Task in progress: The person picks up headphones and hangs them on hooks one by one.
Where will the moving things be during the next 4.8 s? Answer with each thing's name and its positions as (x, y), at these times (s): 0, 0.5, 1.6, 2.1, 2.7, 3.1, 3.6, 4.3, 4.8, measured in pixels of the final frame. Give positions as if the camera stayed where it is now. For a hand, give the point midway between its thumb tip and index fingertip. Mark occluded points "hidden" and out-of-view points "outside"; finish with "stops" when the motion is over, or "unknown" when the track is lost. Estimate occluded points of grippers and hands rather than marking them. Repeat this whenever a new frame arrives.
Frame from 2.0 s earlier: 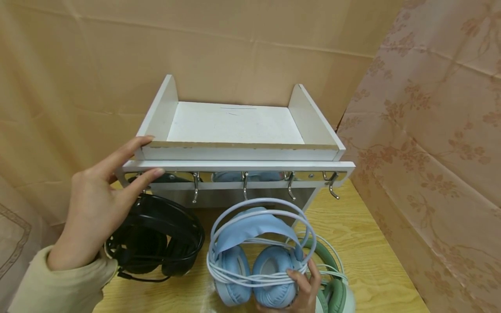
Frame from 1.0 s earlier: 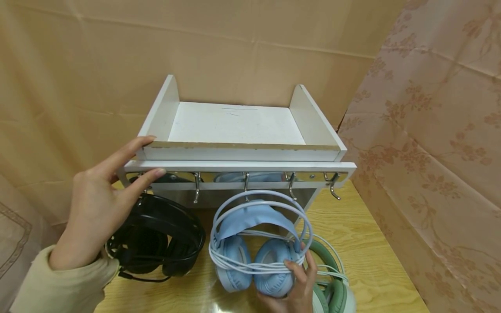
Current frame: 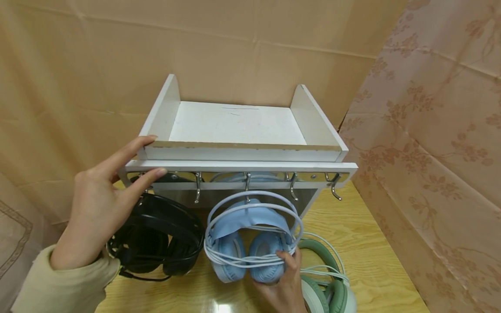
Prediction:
blue headphones: (251, 239) (249, 238) (248, 237) (247, 235) (244, 230) stops
right hand: (268, 263) (264, 262) (263, 257) (267, 250) (272, 241) (273, 241) (274, 241) (277, 239) (287, 241)

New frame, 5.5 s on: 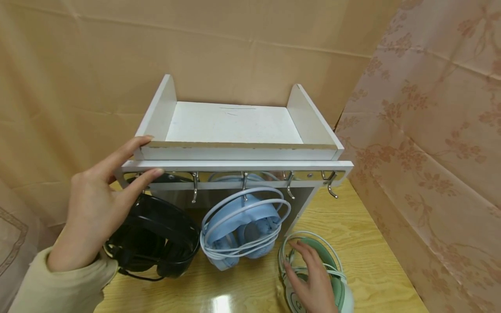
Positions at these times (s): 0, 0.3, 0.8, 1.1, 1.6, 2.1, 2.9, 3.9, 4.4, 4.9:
right hand: (288, 253) (296, 257) (308, 262) (317, 266) (328, 272) (333, 278) (334, 279) (340, 290) (342, 293) unknown

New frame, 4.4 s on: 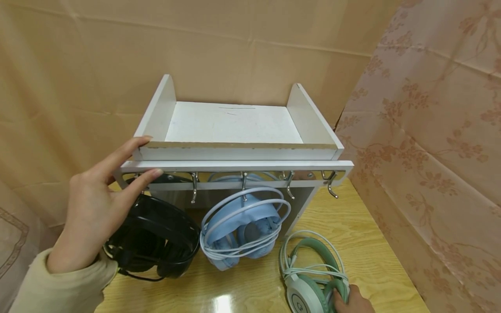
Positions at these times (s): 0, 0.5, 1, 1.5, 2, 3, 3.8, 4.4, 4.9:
green headphones: (315, 276) (317, 274) (318, 272) (319, 271) (322, 267) (327, 262) (337, 261) (340, 262) (343, 260)

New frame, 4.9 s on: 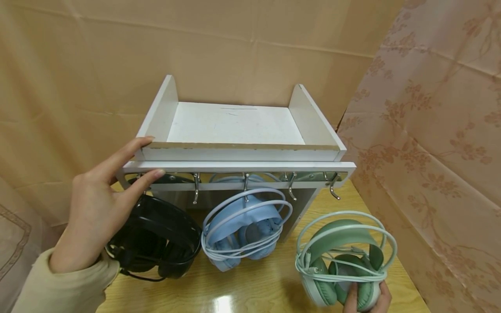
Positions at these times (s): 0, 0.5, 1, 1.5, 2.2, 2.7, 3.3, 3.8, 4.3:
green headphones: (344, 262) (347, 260) (347, 256) (346, 252) (344, 246) (342, 242) (342, 240) (340, 237) (335, 234)
right hand: (367, 277) (370, 275) (370, 270) (369, 268) (366, 263) (364, 259) (364, 255) (361, 253) (357, 252)

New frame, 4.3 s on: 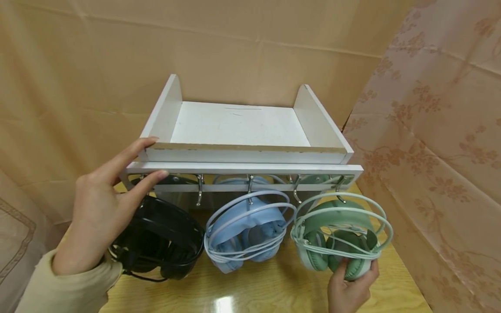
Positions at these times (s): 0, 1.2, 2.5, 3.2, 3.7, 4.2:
right hand: (362, 256) (349, 249) (346, 250) (354, 251) (358, 253) (363, 254)

